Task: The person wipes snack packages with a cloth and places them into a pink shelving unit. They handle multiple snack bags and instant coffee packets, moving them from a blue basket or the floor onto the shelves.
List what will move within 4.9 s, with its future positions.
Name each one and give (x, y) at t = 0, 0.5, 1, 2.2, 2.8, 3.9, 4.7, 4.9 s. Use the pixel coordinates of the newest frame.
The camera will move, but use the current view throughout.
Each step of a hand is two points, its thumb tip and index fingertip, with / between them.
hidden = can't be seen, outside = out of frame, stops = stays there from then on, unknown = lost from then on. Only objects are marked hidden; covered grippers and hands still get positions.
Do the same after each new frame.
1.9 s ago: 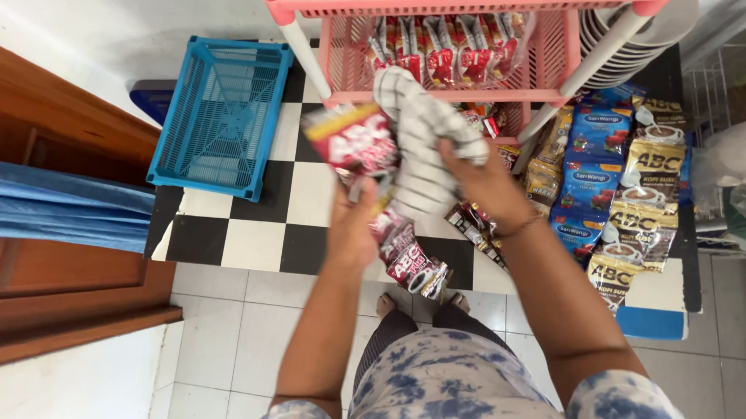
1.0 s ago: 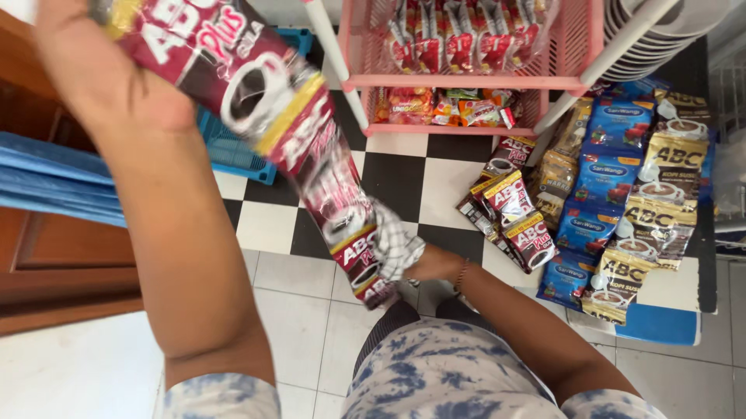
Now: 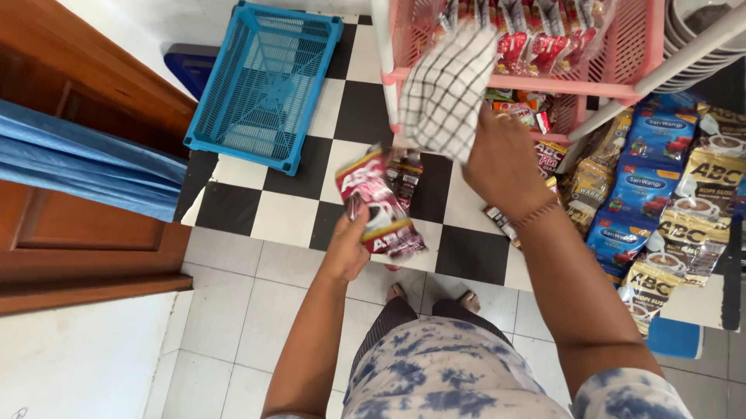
black-and-white checkered cloth: (446, 93) (387, 129) (379, 219) (480, 227) stops
maroon ABC Plus coffee sachet strip: (379, 204) (384, 208) (350, 168) (348, 176) (345, 103) (430, 148) (419, 224) (441, 183)
left hand: (365, 208)/(378, 200) (345, 192)/(371, 168) (324, 160)/(347, 134) (331, 195)/(327, 175) (293, 137)/(247, 96) (402, 253)/(416, 211) (386, 150)/(439, 158) (432, 155)/(458, 138)
right hand: (455, 156)/(450, 127) (399, 165)/(411, 135) (403, 227)/(382, 217) (371, 158)/(355, 133) (360, 128)/(362, 83) outside (459, 215)/(435, 207) (524, 230)/(511, 153)

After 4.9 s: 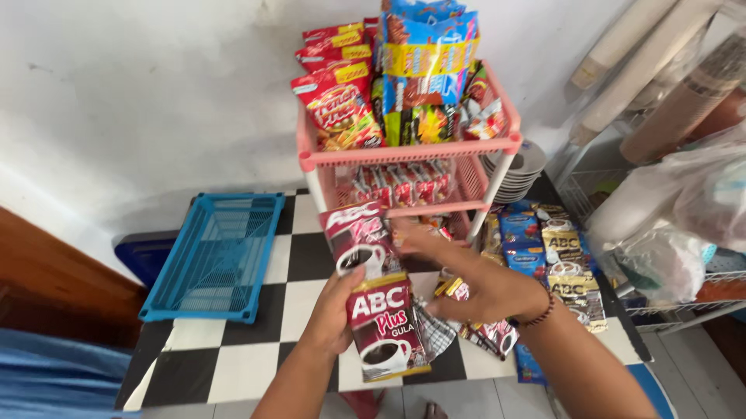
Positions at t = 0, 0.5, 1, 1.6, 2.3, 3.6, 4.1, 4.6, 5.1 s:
black-and-white checkered cloth: (435, 331) (435, 331) (435, 331) (435, 331) (435, 331) (435, 331) (435, 331) (435, 331) (486, 372)
maroon ABC Plus coffee sachet strip: (373, 291) (448, 218) (460, 265) (390, 250) (252, 251) (202, 262) (211, 252) stops
left hand: (361, 272)/(377, 258) (431, 307)/(440, 271) (422, 284)/(439, 259) (386, 255)/(361, 230) (221, 283)/(212, 271) (163, 349)/(151, 327) (172, 339)/(145, 322) (246, 314)/(226, 295) (417, 328)/(411, 309)
right hand: (427, 301)/(398, 253) (452, 210)/(454, 185) (459, 214)/(457, 186) (406, 230)/(384, 192) (256, 230)/(259, 226) (201, 247)/(218, 231) (203, 284)/(204, 264) (399, 350)/(416, 308) (499, 368)/(487, 353)

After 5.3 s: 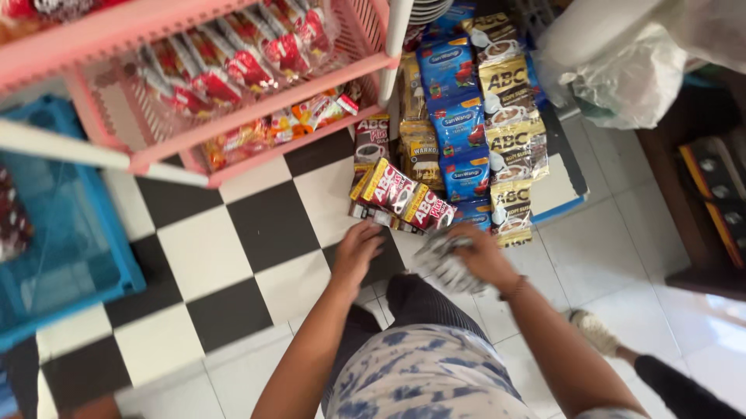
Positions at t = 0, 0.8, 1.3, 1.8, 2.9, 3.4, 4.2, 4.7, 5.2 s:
black-and-white checkered cloth: (446, 261) (466, 238) (414, 220) (373, 165) (306, 243) (381, 186) (327, 172) (239, 266) (259, 275)
maroon ABC Plus coffee sachet strip with yellow bands: (400, 198) (384, 196) (246, 247) (285, 261) (299, 279) (317, 229) (296, 218) (311, 210) (311, 210)
left hand: (373, 238)/(367, 222) (386, 198)/(382, 185) (225, 254)/(165, 152) (255, 308)/(251, 299) (272, 306)/(270, 297) (264, 296)/(258, 275) (206, 326)/(193, 315) (249, 331)/(223, 317) (252, 329)/(225, 315)
right hand: (451, 251)/(444, 236) (461, 214)/(441, 204) (411, 213)/(389, 192) (371, 155)/(369, 132) (299, 243)/(276, 223) (345, 182)/(338, 166) (327, 158)/(319, 131) (249, 295)/(226, 285) (274, 283)/(249, 270)

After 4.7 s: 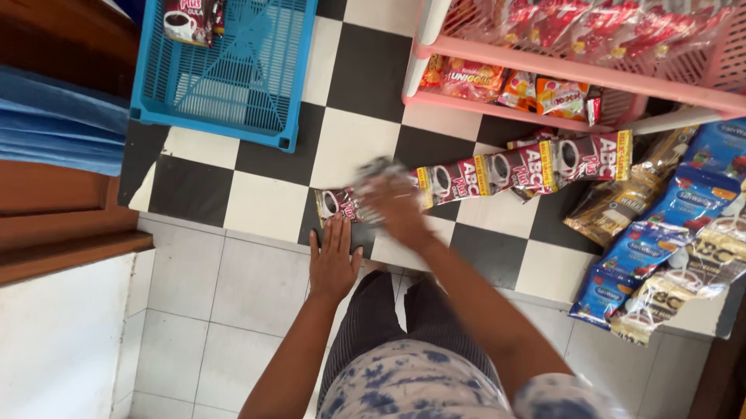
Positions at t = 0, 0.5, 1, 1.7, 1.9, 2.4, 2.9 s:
black-and-white checkered cloth: (380, 186) (388, 205) (486, 183) (533, 190) (451, 188) (536, 202) (417, 194)
maroon ABC Plus coffee sachet strip with yellow bands: (472, 177) (472, 177) (445, 184) (384, 187) (364, 192) (343, 201) (337, 203)
left hand: (360, 251)/(345, 224) (363, 251)/(347, 223) (451, 224)/(446, 201) (351, 214)/(341, 189) (417, 202)/(419, 170) (400, 184)/(393, 162) (389, 209)/(385, 181)
right hand: (374, 219)/(364, 198) (396, 221)/(386, 196) (485, 202)/(482, 175) (522, 209)/(521, 183) (457, 210)/(442, 189) (551, 210)/(559, 172) (426, 198)/(418, 182)

